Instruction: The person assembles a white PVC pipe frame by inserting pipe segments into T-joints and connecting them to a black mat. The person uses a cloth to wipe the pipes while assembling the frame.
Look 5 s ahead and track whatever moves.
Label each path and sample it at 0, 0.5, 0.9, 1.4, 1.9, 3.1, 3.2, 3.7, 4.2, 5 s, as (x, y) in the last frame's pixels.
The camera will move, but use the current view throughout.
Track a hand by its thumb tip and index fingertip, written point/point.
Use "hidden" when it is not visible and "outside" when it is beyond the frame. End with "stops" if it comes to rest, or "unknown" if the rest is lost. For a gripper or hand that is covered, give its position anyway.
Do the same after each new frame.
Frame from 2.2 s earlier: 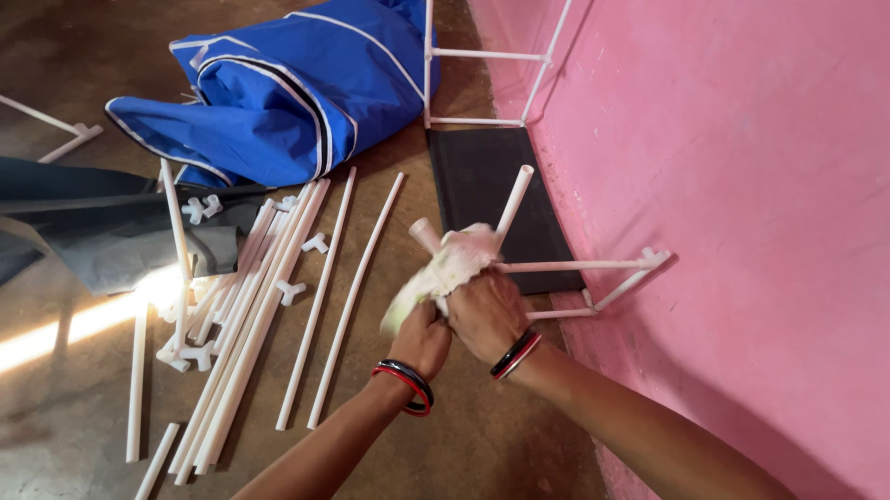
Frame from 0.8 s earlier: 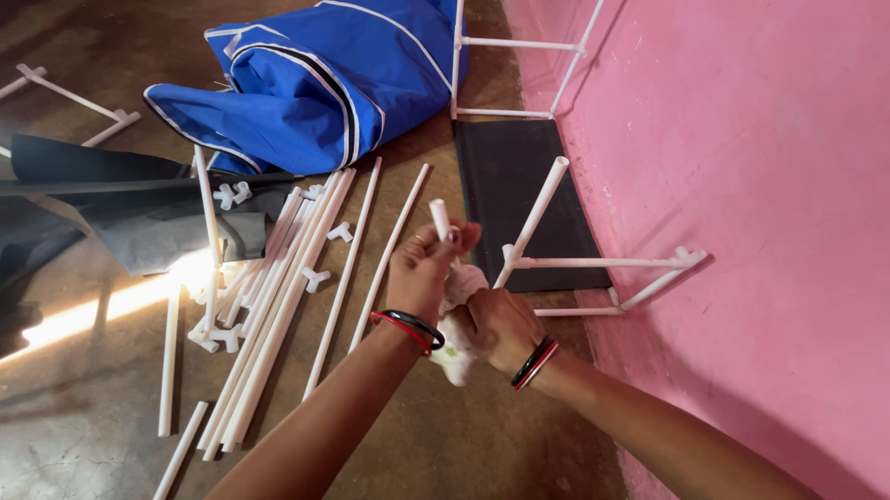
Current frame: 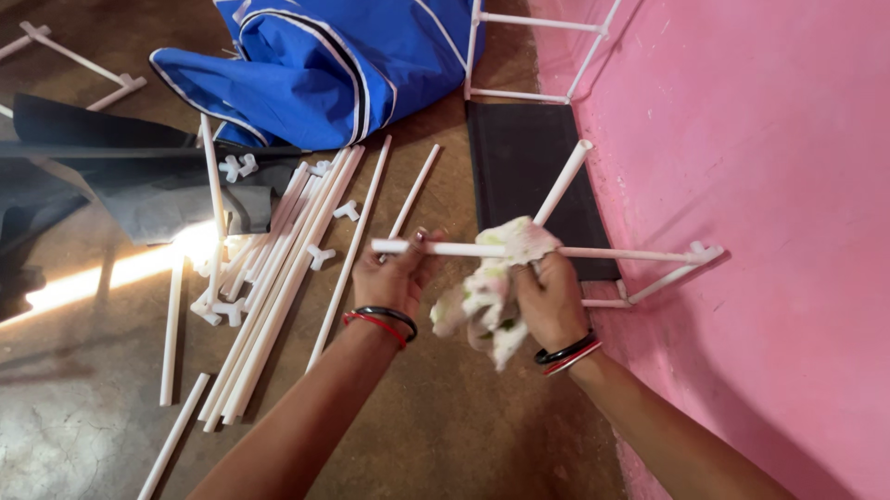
white cloth with green print: (495, 282) (541, 249) (589, 297) (648, 350) (748, 329) (735, 302) (733, 304) (730, 302) (727, 299) (719, 284)
short white PVC pipe: (456, 250) (553, 271) (539, 236) (727, 284) (819, 284) (781, 220) (775, 216) (769, 214) (774, 222) (778, 218)
left hand: (420, 236)/(412, 236) (513, 310)/(531, 312) (500, 288)/(514, 289) (626, 303)/(628, 284) (550, 259)/(573, 236) (712, 268)/(710, 260) (712, 270)/(708, 257) (707, 271)/(705, 258) (709, 271)/(703, 260) (685, 272)/(676, 272)
right hand: (515, 255)/(504, 249) (573, 239)/(561, 235) (617, 265)/(597, 260) (669, 283)/(646, 293) (772, 269)/(773, 264) (743, 240)/(746, 241) (740, 241)/(740, 243) (731, 241)/(735, 242) (734, 246)/(736, 242) (744, 235)/(735, 237)

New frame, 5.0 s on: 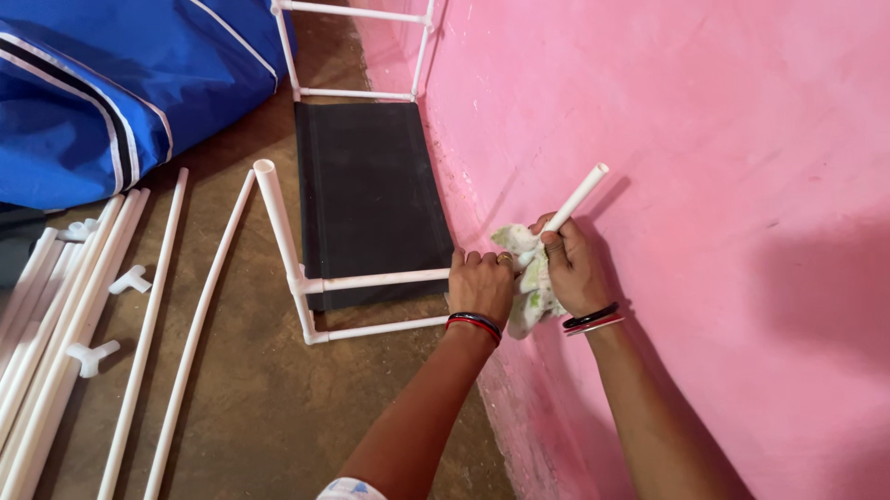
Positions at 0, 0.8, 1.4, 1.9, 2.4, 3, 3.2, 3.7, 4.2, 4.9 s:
white cloth with green print: (530, 281) (475, 360) (257, 414) (232, 378) outside (176, 245) (175, 266) (225, 277) (228, 171) (141, 171)
short white PVC pipe: (572, 203) (565, 229) stops
white plastic pipe connector: (90, 357) (90, 357) (90, 357) (126, 340) hidden hidden hidden hidden hidden (177, 153)
left hand: (507, 269)/(500, 268) (428, 364)/(432, 336) (28, 417)/(51, 397) (131, 341)/(127, 335) (120, 310)/(141, 307) (93, 143)/(97, 158) (128, 161)/(141, 173) (197, 155)/(217, 184) (222, 158)/(236, 206) (173, 109)/(235, 157)
right hand: (542, 226)/(537, 228) (502, 310)/(503, 298) (221, 367)/(210, 356) (209, 328)/(221, 327) (82, 337)/(43, 292) (121, 172)/(124, 158) (142, 179)/(124, 133) (223, 202)/(217, 156) (245, 221)/(227, 174) (151, 216)/(166, 121)

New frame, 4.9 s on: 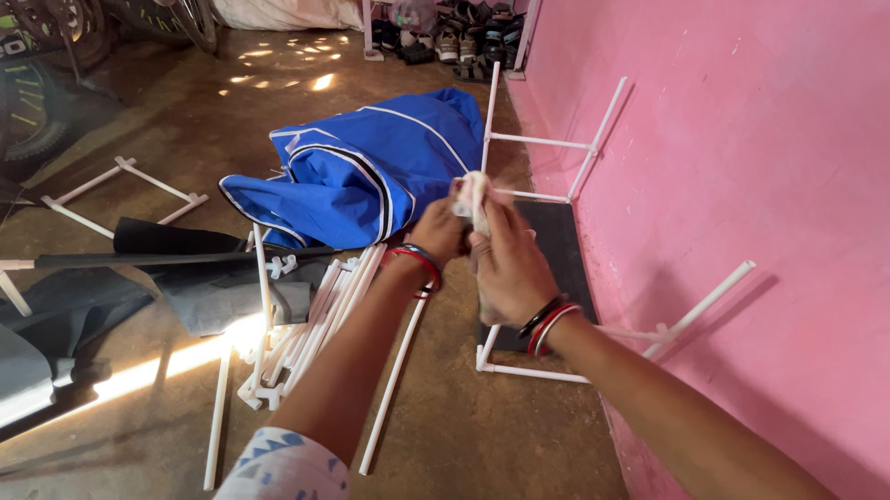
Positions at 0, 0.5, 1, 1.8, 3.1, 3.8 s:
white cloth with green print: (477, 208) (508, 270) (497, 283) (502, 267) (479, 256) (491, 281)
white plastic pipe connector: (460, 208) (479, 204) (485, 200) (484, 201) hidden (482, 211)
left hand: (465, 186)/(482, 213) (463, 171)/(478, 223) (468, 199)/(486, 227) (475, 192)/(493, 217) (456, 168)/(491, 187) (470, 193)/(486, 201)
right hand: (479, 227)/(489, 188) (516, 197)/(490, 216) (494, 201)/(494, 204) (495, 213)/(495, 210) (482, 220)/(475, 198) (494, 196)/(491, 196)

